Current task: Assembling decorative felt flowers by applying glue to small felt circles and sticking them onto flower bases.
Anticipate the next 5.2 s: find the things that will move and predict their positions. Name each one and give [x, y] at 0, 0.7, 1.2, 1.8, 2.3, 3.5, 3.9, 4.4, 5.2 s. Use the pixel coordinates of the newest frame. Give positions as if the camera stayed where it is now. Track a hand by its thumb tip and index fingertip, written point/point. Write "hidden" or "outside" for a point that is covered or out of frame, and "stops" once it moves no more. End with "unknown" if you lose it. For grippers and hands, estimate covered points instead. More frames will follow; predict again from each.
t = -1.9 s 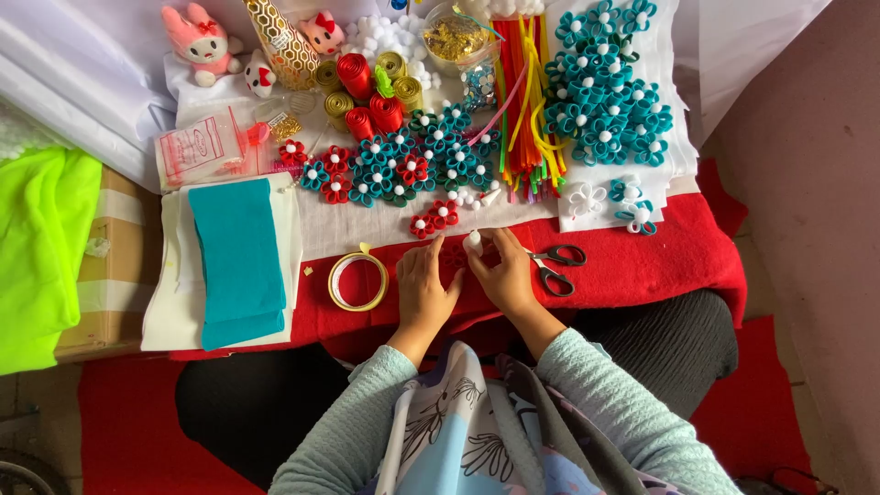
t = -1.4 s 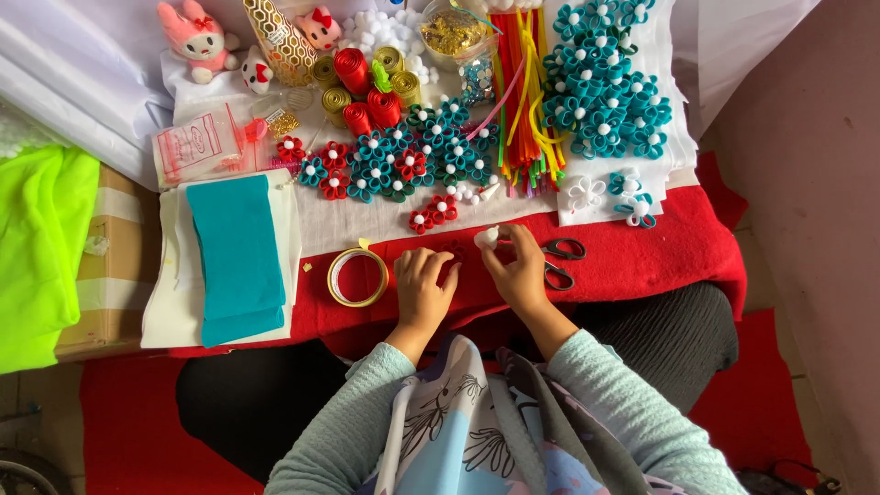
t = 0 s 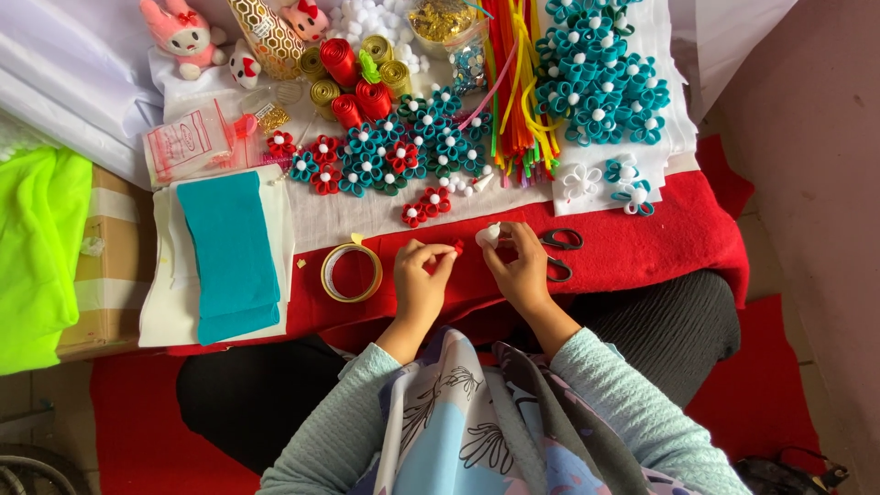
small red looped flower base: [457, 247] [434, 241] [452, 248] [449, 248] [446, 247] [438, 251] [449, 245] stops
left hand: [455, 257]/[451, 254] [425, 242]/[432, 235] [461, 260]/[452, 239] [463, 255]/[458, 255] [448, 247]/[443, 247] [429, 244]/[431, 241] [435, 240]/[431, 236] [442, 255]/[442, 247] [448, 258]/[443, 259]

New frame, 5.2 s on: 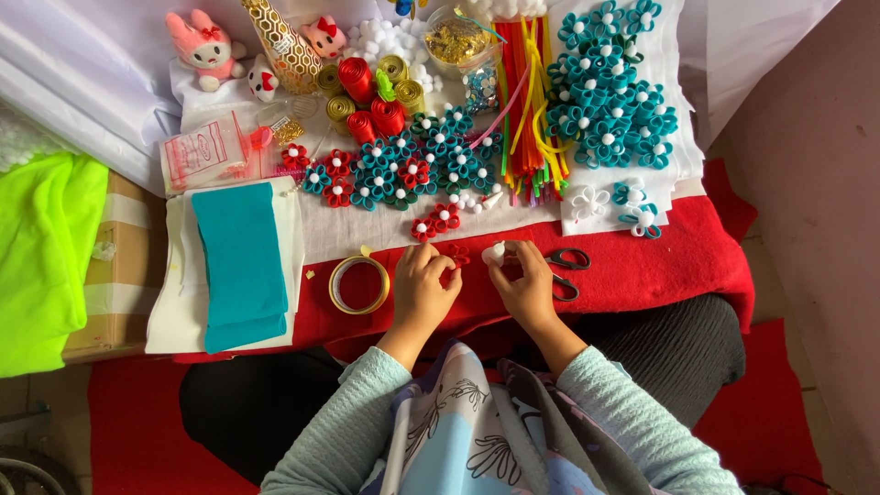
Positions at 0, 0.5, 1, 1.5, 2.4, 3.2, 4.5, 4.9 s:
left hand: [454, 270]/[449, 270] [462, 270]/[454, 267] [450, 271]/[448, 269] [458, 271]/[452, 264] [470, 263]/[465, 246] [465, 274]/[466, 238] [463, 275]/[461, 234] [459, 277]/[455, 237]
right hand: [489, 261]/[503, 248] [489, 260]/[501, 248] [489, 260]/[501, 249] [489, 261]/[503, 249] [505, 246]/[512, 227] [514, 242]/[514, 228] stops

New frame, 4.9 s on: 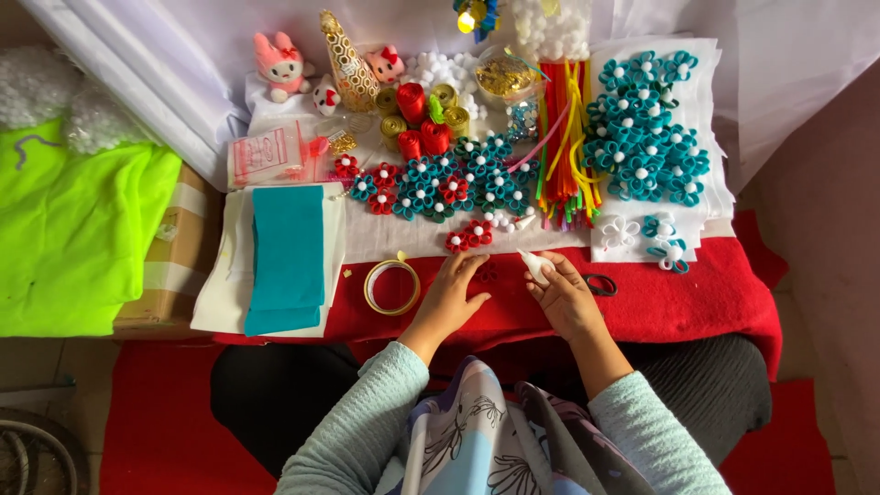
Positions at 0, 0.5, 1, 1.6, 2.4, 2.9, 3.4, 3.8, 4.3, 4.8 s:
left hand: [489, 296]/[489, 257] [486, 297]/[483, 253] [484, 298]/[480, 253] [483, 302]/[477, 256] [481, 291]/[476, 258] outside outside [358, 349]/[363, 342] [345, 371]/[354, 365] outside

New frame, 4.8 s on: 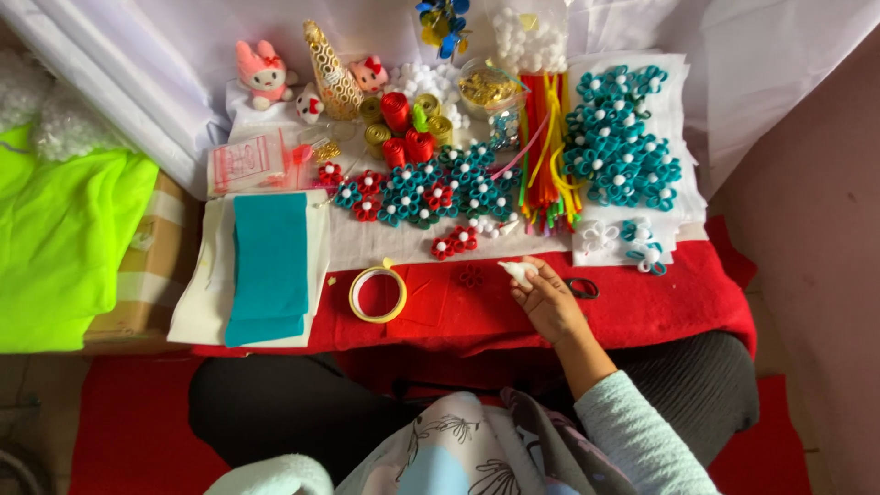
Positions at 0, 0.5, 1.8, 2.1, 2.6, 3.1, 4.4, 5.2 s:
left hand: outside [472, 313]/[474, 291] [462, 290]/[462, 290] [474, 295]/[473, 271] [474, 292]/[472, 267] [473, 288]/[472, 276] stops
right hand: [530, 270]/[525, 255] [537, 273]/[532, 256] [529, 275]/[522, 256] [528, 276]/[521, 257] [527, 275]/[521, 256] [518, 269]/[519, 253] [502, 271]/[509, 252] [504, 272]/[510, 254]

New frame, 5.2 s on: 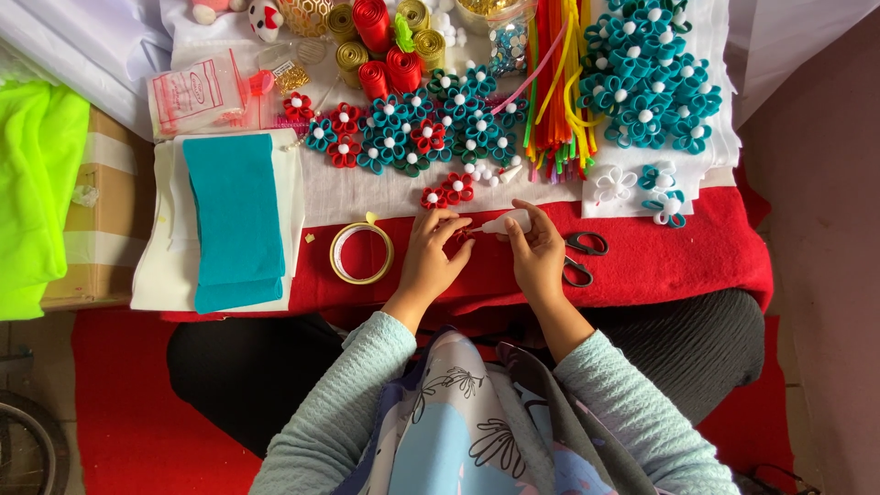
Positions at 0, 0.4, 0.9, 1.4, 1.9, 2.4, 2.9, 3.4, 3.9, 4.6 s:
small white glue bottle: [505, 224] [505, 224] [505, 224] [504, 225] [512, 223] [507, 218] [489, 213] [481, 219] stops
right hand: [507, 219]/[514, 198] [507, 219]/[513, 198] [508, 219]/[513, 198] [508, 220]/[514, 200] [518, 216]/[522, 200] [502, 230]/[512, 205] [485, 221]/[493, 206] [478, 225]/[489, 213] stops

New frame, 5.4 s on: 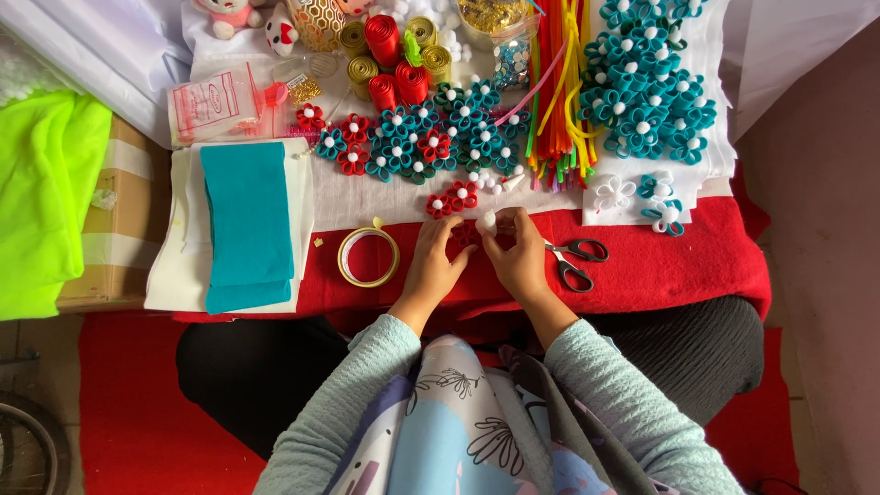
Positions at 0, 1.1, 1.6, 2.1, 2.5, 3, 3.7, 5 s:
left hand: [475, 248]/[463, 221] [473, 252]/[459, 218] [474, 251]/[459, 216] [473, 251]/[460, 218] [473, 251]/[460, 219] [475, 251]/[462, 218] [454, 244]/[456, 236] [476, 246]/[468, 243]

